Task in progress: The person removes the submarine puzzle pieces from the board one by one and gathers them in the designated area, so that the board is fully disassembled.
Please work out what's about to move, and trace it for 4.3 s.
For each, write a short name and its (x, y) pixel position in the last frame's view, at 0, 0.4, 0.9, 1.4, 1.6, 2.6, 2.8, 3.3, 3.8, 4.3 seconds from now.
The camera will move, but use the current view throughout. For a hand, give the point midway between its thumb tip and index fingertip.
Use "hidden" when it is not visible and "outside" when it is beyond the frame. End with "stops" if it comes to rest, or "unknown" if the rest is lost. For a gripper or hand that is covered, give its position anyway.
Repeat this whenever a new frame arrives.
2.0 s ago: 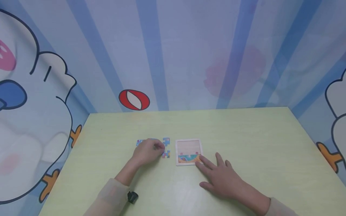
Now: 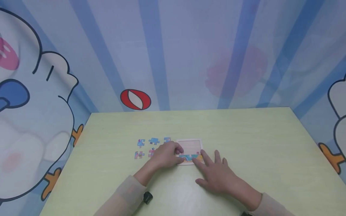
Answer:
blue and orange corner puzzle piece: (183, 158) (183, 159) (184, 159) (171, 157) (156, 158) (134, 170) stops
left hand: (183, 152) (183, 153) (183, 150) (170, 148) (157, 150) (138, 160) (138, 160) (146, 156) (170, 149) (187, 153)

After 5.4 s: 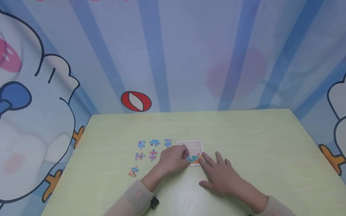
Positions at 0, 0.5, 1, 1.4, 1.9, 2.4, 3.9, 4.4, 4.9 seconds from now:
teal and orange edge puzzle piece: (192, 159) (193, 160) (181, 162) (164, 164) (150, 171) (149, 171) hidden (147, 170) (147, 170)
left hand: (187, 155) (188, 154) (177, 156) (161, 157) (149, 163) (149, 163) (189, 152) (194, 154) (194, 154)

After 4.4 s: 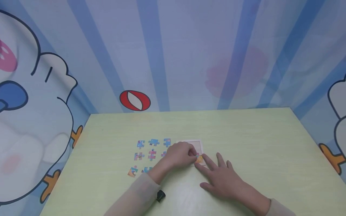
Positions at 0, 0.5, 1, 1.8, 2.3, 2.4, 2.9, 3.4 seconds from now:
mostly orange corner puzzle piece: (199, 159) (199, 159) (199, 158) (187, 159) (170, 164) (168, 166) (166, 169) hidden
left hand: (194, 153) (194, 153) (195, 153) (184, 152) (169, 157) (167, 159) (164, 163) unknown

